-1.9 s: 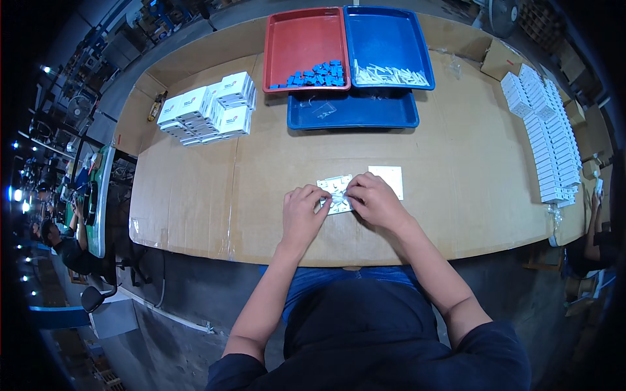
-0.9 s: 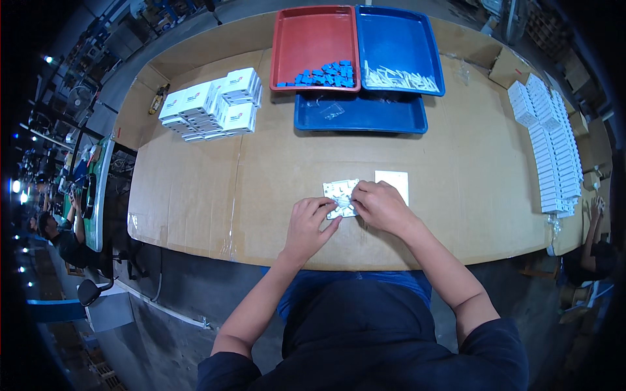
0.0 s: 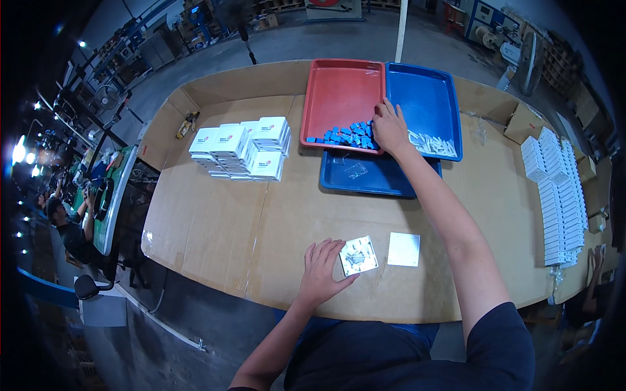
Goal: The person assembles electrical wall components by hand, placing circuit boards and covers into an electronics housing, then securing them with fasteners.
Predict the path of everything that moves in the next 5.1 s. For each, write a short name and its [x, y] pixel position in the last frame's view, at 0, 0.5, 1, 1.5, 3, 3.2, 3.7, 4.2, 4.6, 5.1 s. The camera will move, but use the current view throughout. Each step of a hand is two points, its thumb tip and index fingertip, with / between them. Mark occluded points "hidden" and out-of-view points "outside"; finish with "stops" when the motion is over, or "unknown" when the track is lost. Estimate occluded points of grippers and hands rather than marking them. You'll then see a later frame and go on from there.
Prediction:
white square housing base: [358, 255] [358, 259] [363, 266] [362, 268] [355, 269] [358, 265] [359, 262] [347, 273] [352, 281] [363, 294]
white square housing cover: [404, 249] [404, 249] [404, 249] [404, 249] [404, 249] [404, 249] [404, 259] [406, 254] [407, 254] [406, 273]
small blue connector: hidden [381, 132] [403, 213] [363, 246] [352, 255] [352, 255] [370, 251] [363, 267] [368, 292] [380, 305]
left hand: [355, 276]/[343, 244] [356, 278]/[345, 246] [357, 285]/[348, 252] [359, 285]/[345, 250] [359, 284]/[346, 249] [355, 283]/[345, 249] [357, 280]/[345, 248] [347, 282]/[333, 248] [331, 273]/[359, 254] [354, 287]/[371, 268]
right hand: [377, 126]/[376, 117] [381, 137]/[382, 129] [407, 219]/[405, 208] [368, 247]/[364, 235] [355, 266]/[353, 254] [363, 265]/[357, 251] [405, 269]/[405, 254] [404, 263]/[411, 242] [402, 269]/[409, 240] [422, 266]/[395, 246]

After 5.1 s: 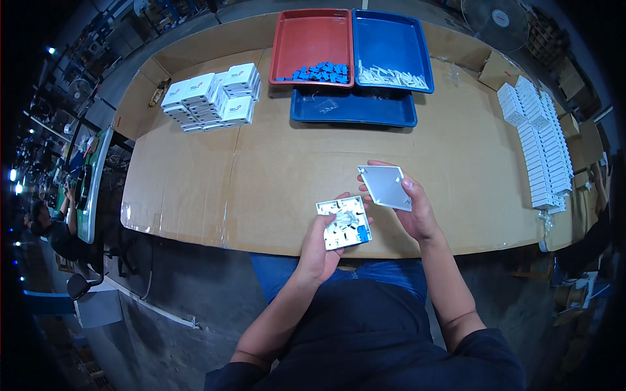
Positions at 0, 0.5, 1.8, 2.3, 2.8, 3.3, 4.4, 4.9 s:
white square housing base: [343, 223] [367, 237] [359, 250] [364, 235] [360, 233] [358, 231] [356, 244] [351, 243]
white square housing cover: [385, 187] [371, 209] [362, 237] [368, 220] [362, 217] [360, 218] [374, 244] [368, 243]
small blue connector: [363, 234] [388, 248] [379, 260] [382, 246] [378, 244] [376, 242] hidden hidden
left hand: [333, 213]/[349, 196] [338, 218]/[376, 212] [332, 226]/[370, 225] [341, 212]/[376, 212] [338, 210]/[369, 208] [334, 208]/[367, 205] [349, 216]/[375, 208] [339, 219]/[370, 204]
right hand: [401, 179]/[371, 164] [381, 213]/[357, 196] [357, 239]/[341, 225] [362, 220]/[349, 212] [358, 217]/[346, 210] [358, 220]/[344, 207] [367, 274]/[362, 225] [362, 275]/[353, 227]

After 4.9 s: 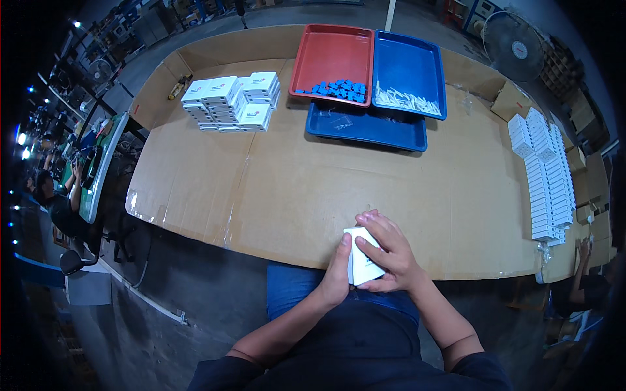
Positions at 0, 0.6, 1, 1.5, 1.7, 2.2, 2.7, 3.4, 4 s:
white square housing base: [350, 257] [349, 270] [372, 248] [373, 273] [364, 271] [364, 288] [384, 308] [377, 283] [368, 261]
white square housing cover: [367, 258] [362, 270] [374, 261] [372, 288] [365, 288] [372, 301] [382, 318] [376, 293] [369, 270]
left hand: [341, 232]/[373, 221] [331, 244]/[369, 220] [372, 268]/[375, 229] [371, 288]/[377, 257] [366, 289]/[371, 257] [355, 315]/[335, 258] [375, 327]/[379, 299] [372, 299]/[373, 274] [363, 275]/[361, 250]
right hand: [357, 289]/[354, 242] [356, 299]/[355, 250] [393, 262]/[397, 217] [395, 282]/[392, 258] [384, 284]/[385, 251] [370, 307]/[388, 271] [386, 321]/[394, 300] [380, 298]/[388, 275] [373, 273]/[377, 250]

